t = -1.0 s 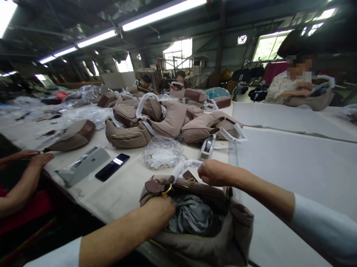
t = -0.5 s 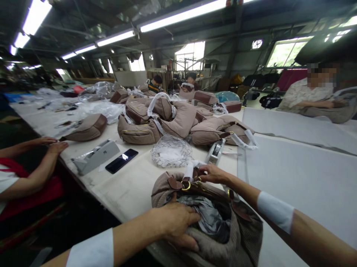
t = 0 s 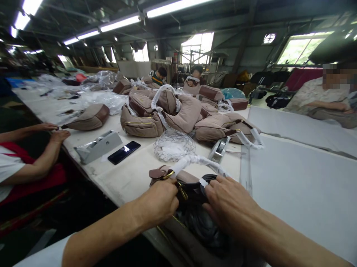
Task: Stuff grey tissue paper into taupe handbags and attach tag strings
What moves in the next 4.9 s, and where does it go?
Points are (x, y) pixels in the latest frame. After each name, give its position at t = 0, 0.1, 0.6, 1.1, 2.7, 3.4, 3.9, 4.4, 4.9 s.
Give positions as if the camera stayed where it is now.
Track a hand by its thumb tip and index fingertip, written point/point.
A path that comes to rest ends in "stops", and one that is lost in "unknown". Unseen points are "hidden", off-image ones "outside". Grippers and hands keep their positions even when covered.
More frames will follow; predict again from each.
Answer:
taupe handbag with white-wrapped handle: (195, 221) (196, 221) (193, 216) (204, 222) (195, 191) stops
coiled dark brown strap: (210, 184) (216, 177) (188, 184) (196, 195) (185, 178) stops
grey tissue paper sheet: (307, 193) (307, 193) (307, 193) (307, 193) (307, 193) (307, 193) outside outside outside
left hand: (174, 196)/(179, 198) (174, 186)/(183, 175) (191, 181)/(193, 169) (202, 220)/(203, 193) (224, 232)/(227, 229) unknown
right hand: (209, 202)/(210, 199) (209, 198)/(210, 198) (182, 219)/(182, 218) (220, 201)/(215, 195) outside (280, 235)/(282, 231) (285, 238)/(287, 244) (287, 231)/(289, 240) (303, 230)/(309, 245)

